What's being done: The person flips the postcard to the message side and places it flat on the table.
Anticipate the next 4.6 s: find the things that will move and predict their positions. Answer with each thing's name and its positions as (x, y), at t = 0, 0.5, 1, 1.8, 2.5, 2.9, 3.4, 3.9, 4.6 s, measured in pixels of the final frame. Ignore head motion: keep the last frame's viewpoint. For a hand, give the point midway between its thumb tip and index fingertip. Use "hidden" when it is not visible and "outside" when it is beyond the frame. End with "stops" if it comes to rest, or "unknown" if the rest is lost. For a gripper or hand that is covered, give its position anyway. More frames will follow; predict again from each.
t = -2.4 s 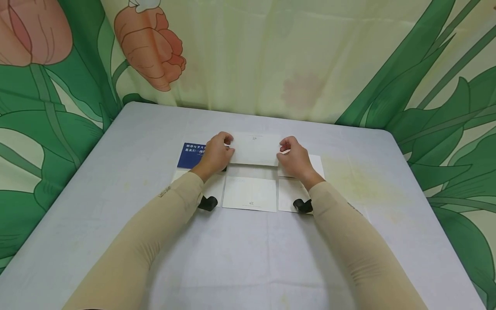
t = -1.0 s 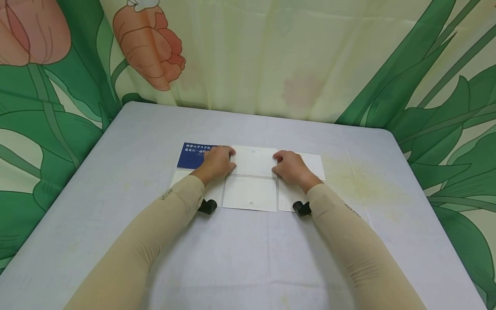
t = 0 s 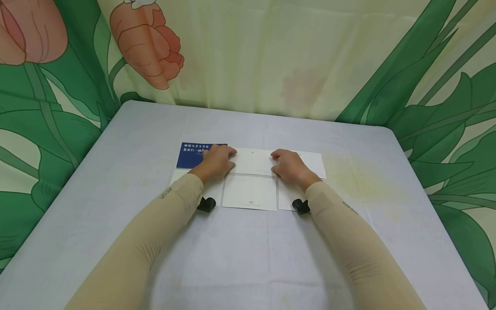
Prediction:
left hand: (238, 158) (238, 159) (238, 157) (193, 157) stops
right hand: (275, 162) (275, 162) (274, 158) (232, 156) (217, 159) stops

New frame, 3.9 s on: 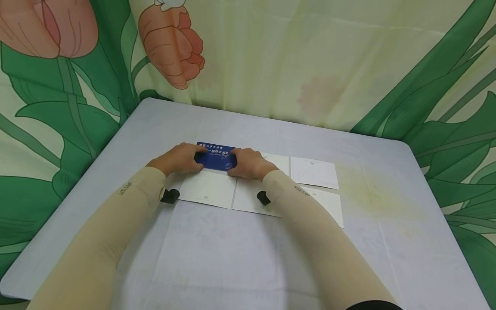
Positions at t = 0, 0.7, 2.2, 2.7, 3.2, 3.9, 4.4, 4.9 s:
left hand: (206, 158) (206, 159) (203, 156) (201, 153) (197, 145) (198, 140) (199, 142) (202, 149)
right hand: (231, 162) (231, 162) (234, 158) (239, 155) (242, 147) (244, 144) (245, 149) (241, 155)

